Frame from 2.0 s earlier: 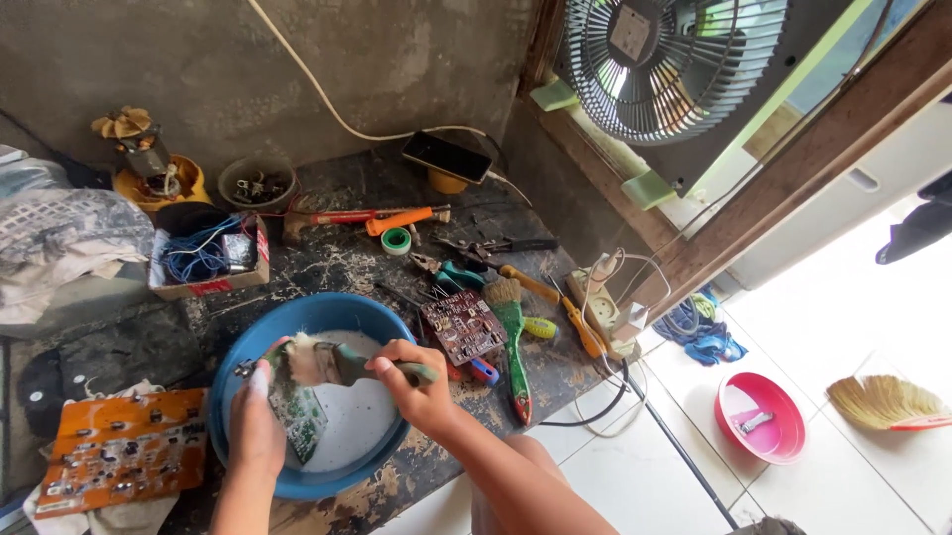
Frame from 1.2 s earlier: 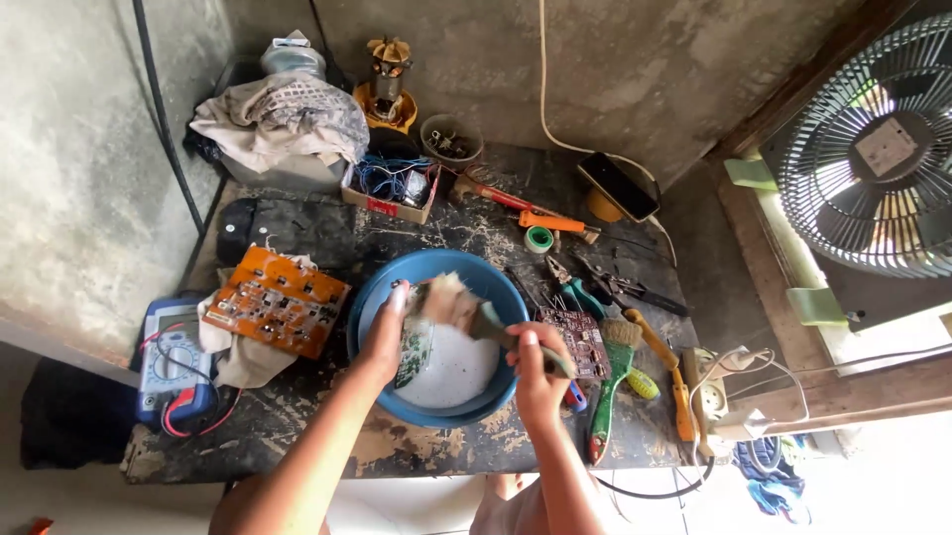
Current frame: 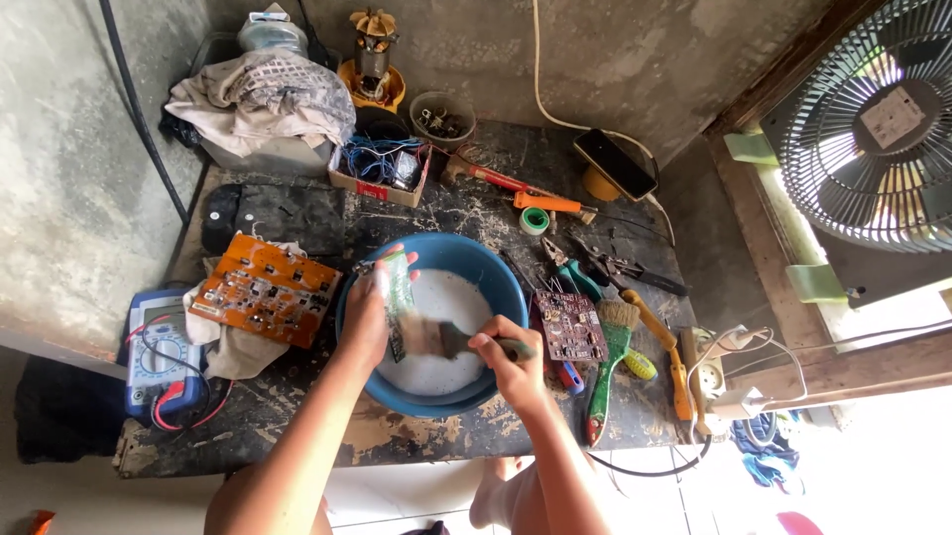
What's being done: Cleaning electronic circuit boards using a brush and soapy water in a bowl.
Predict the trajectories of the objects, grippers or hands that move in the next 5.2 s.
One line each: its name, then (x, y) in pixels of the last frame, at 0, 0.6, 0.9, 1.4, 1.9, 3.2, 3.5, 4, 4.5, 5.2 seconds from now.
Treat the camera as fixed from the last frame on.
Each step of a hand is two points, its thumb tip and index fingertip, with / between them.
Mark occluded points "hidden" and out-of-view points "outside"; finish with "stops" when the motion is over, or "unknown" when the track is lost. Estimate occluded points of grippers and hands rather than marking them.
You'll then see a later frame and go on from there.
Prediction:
small green circuit board: (396, 302) (399, 299) (397, 295) (391, 289) (396, 293) (403, 300) (404, 306) (405, 308) (406, 310) (404, 320)
olive-handled paintbrush with soapy bristles: (458, 342) (458, 353) (449, 347) (458, 342) (476, 337) (469, 332) (475, 314) (476, 319) stops
left hand: (380, 262)/(402, 246) (386, 268)/(398, 244) (381, 267)/(391, 242) (376, 264)/(386, 239) (381, 263)/(390, 238) (390, 268)/(402, 245) (398, 269)/(406, 247) (401, 272)/(410, 251) (401, 270)/(412, 254) (402, 272)/(423, 263)
right hand: (475, 335)/(472, 349) (478, 348)/(474, 362) (466, 348)/(464, 365) (481, 340)/(478, 357) (493, 329)/(492, 346) (497, 324)/(487, 338) (521, 318)/(498, 327) (526, 319)/(502, 330) (526, 322)/(504, 332) (522, 324)/(495, 331)

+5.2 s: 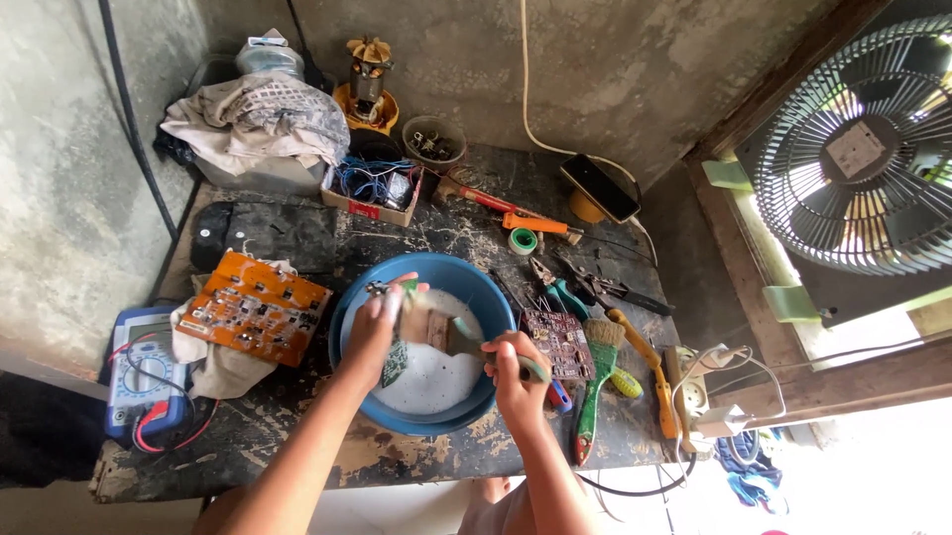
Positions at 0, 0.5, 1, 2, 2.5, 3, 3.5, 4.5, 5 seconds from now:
small green circuit board: (394, 337) (398, 343) (392, 341) (391, 326) (388, 331) (391, 330) (395, 328) (387, 318) (395, 315)
olive-handled paintbrush with soapy bristles: (466, 340) (471, 327) (453, 342) (448, 372) (453, 356) (458, 371) (468, 350) (456, 338) (491, 329)
left hand: (393, 290)/(414, 281) (393, 284)/(399, 290) (381, 290)/(410, 285) (373, 277)/(403, 271) (372, 283)/(402, 273) (372, 282)/(401, 275) (376, 281)/(403, 271) (365, 280)/(385, 260) (379, 283)/(395, 258)
right hand: (511, 341)/(484, 349) (515, 346)/(489, 349) (497, 346)/(476, 358) (470, 351)/(463, 369) (483, 342)/(471, 357) (476, 348)/(470, 364) (499, 338)/(487, 354) (495, 333)/(483, 337) (497, 327)/(499, 332)

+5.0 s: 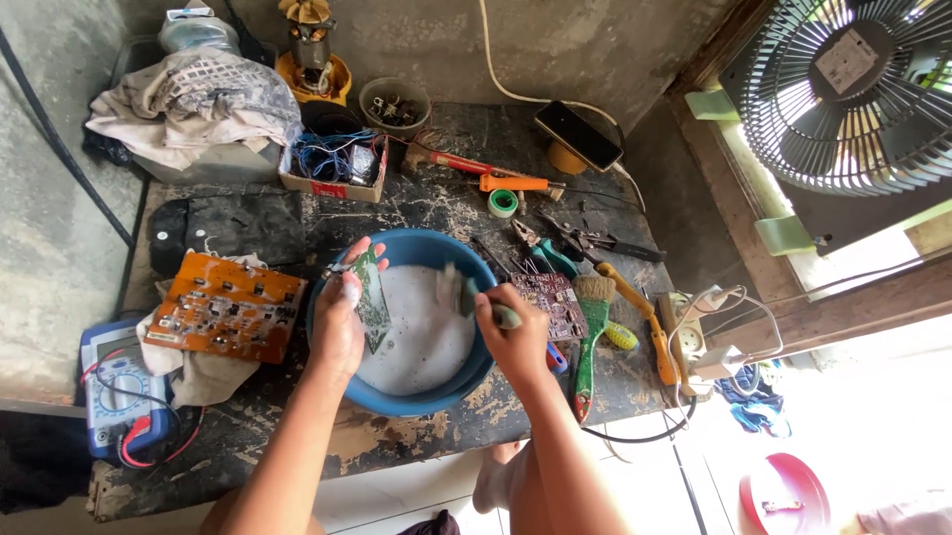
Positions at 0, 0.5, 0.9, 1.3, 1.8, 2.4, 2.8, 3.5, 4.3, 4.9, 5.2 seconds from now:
olive-handled paintbrush with soapy bristles: (472, 300) (468, 324) (472, 294) (426, 295) (438, 313) (435, 321) (468, 288) (474, 336) (412, 298) (422, 333) (447, 343)
left hand: (346, 268)/(362, 239) (353, 267)/(369, 242) (349, 268)/(369, 245) (332, 266)/(358, 246) (325, 264)/(351, 243) (336, 265)/(360, 245) (345, 265)/(366, 243) (328, 266)/(351, 240) (322, 266)/(349, 242) (316, 267)/(344, 240) (326, 265)/(355, 239)
right hand: (478, 298)/(481, 303) (502, 288)/(490, 304) (533, 285)/(510, 285) (463, 319)/(458, 307) (476, 334)/(467, 323) (480, 340)/(472, 331) (482, 307)/(480, 297) (494, 344)/(489, 340) (455, 326)/(441, 328) (464, 349)/(450, 359) (479, 343)/(464, 354)

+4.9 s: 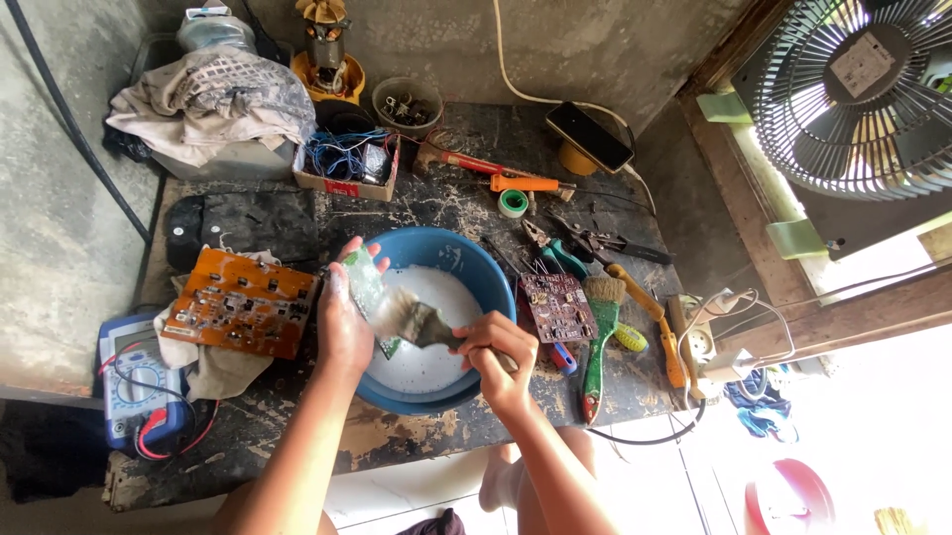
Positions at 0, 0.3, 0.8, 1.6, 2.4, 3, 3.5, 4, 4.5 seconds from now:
small green circuit board: (372, 299) (378, 301) (385, 302) (385, 308) (391, 310) (389, 312) (388, 310) (385, 307) (383, 301)
olive-handled paintbrush with soapy bristles: (434, 331) (459, 341) (484, 303) (457, 305) (446, 315) (450, 318) (444, 334) (439, 326) (446, 314)
left hand: (330, 264)/(357, 238) (341, 262)/(368, 237) (368, 266)/(380, 251) (358, 305)/(360, 302) (388, 307)/(383, 262) (382, 308)/(387, 271) (376, 308)/(392, 276) (382, 307)/(391, 273) (379, 297)/(380, 263)
right hand: (476, 348)/(462, 357) (491, 342)/(475, 352) (503, 298)/(503, 304) (456, 323)/(468, 305) (456, 328)/(446, 320) (462, 329)/(451, 322) (448, 346)/(439, 340) (452, 340)/(440, 330) (459, 326)/(448, 314)

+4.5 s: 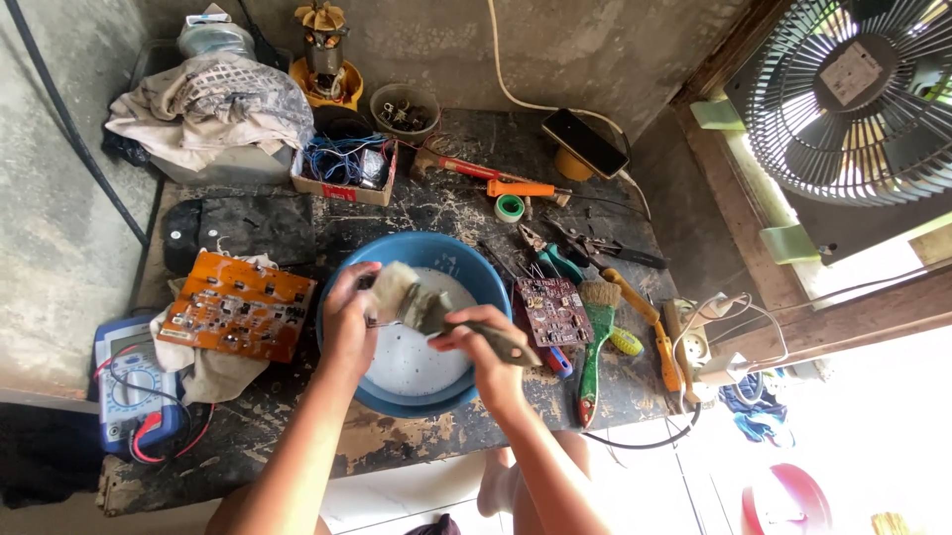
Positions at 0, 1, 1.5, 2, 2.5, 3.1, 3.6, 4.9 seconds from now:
small green circuit board: (379, 305) (401, 304) (405, 306) (402, 306) (400, 306) (399, 300) stops
olive-handled paintbrush with soapy bristles: (442, 317) (471, 302) (478, 299) (483, 303) (463, 299) (472, 303) (468, 304) (459, 302)
right hand: (454, 329)/(444, 317) (479, 315)/(466, 309) (483, 314)/(470, 306) (491, 318)/(482, 313) (467, 319)/(458, 309) (479, 313)/(466, 307) (477, 315)/(464, 310) (464, 324)/(462, 313)

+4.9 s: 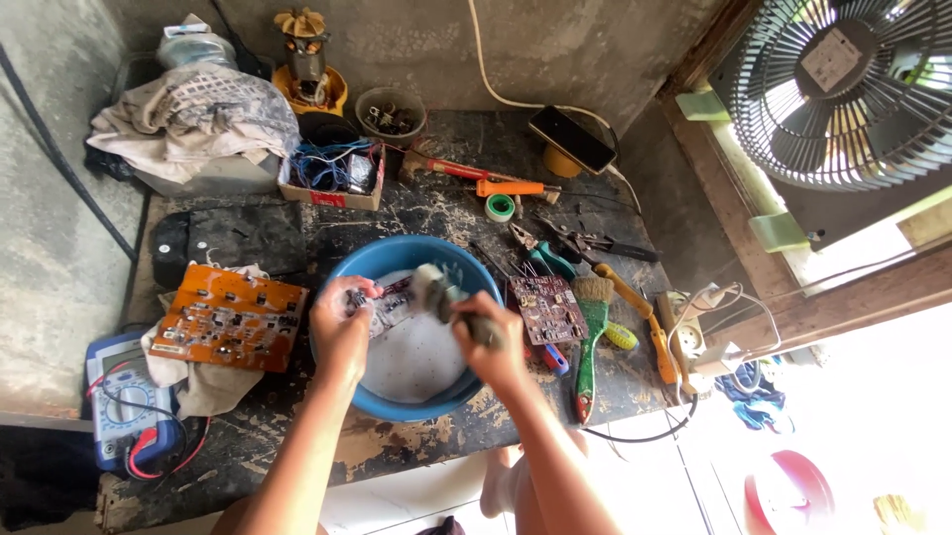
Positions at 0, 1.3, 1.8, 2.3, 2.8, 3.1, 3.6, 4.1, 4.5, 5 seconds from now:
olive-handled paintbrush with soapy bristles: (452, 303) (446, 301) (443, 299) (434, 301) (427, 301) (428, 315) (459, 312) (466, 308) (463, 343) (445, 305)
left hand: (372, 308)/(372, 285) (372, 305)/(372, 278) (376, 282)/(380, 268) (369, 285)/(370, 263) (373, 279)/(376, 269) (366, 277)/(374, 276) (353, 275)/(355, 277) (359, 278)/(367, 280) (372, 282)/(378, 283) (372, 285)/(381, 277)
right hand: (458, 325)/(455, 313) (452, 309)/(445, 296) (444, 309)/(443, 296) (435, 319)/(435, 305) (430, 323)/(429, 305) (434, 329)/(434, 314) (469, 321)/(463, 311) (461, 324)/(462, 316) (475, 333)/(469, 327) (457, 314)/(454, 303)

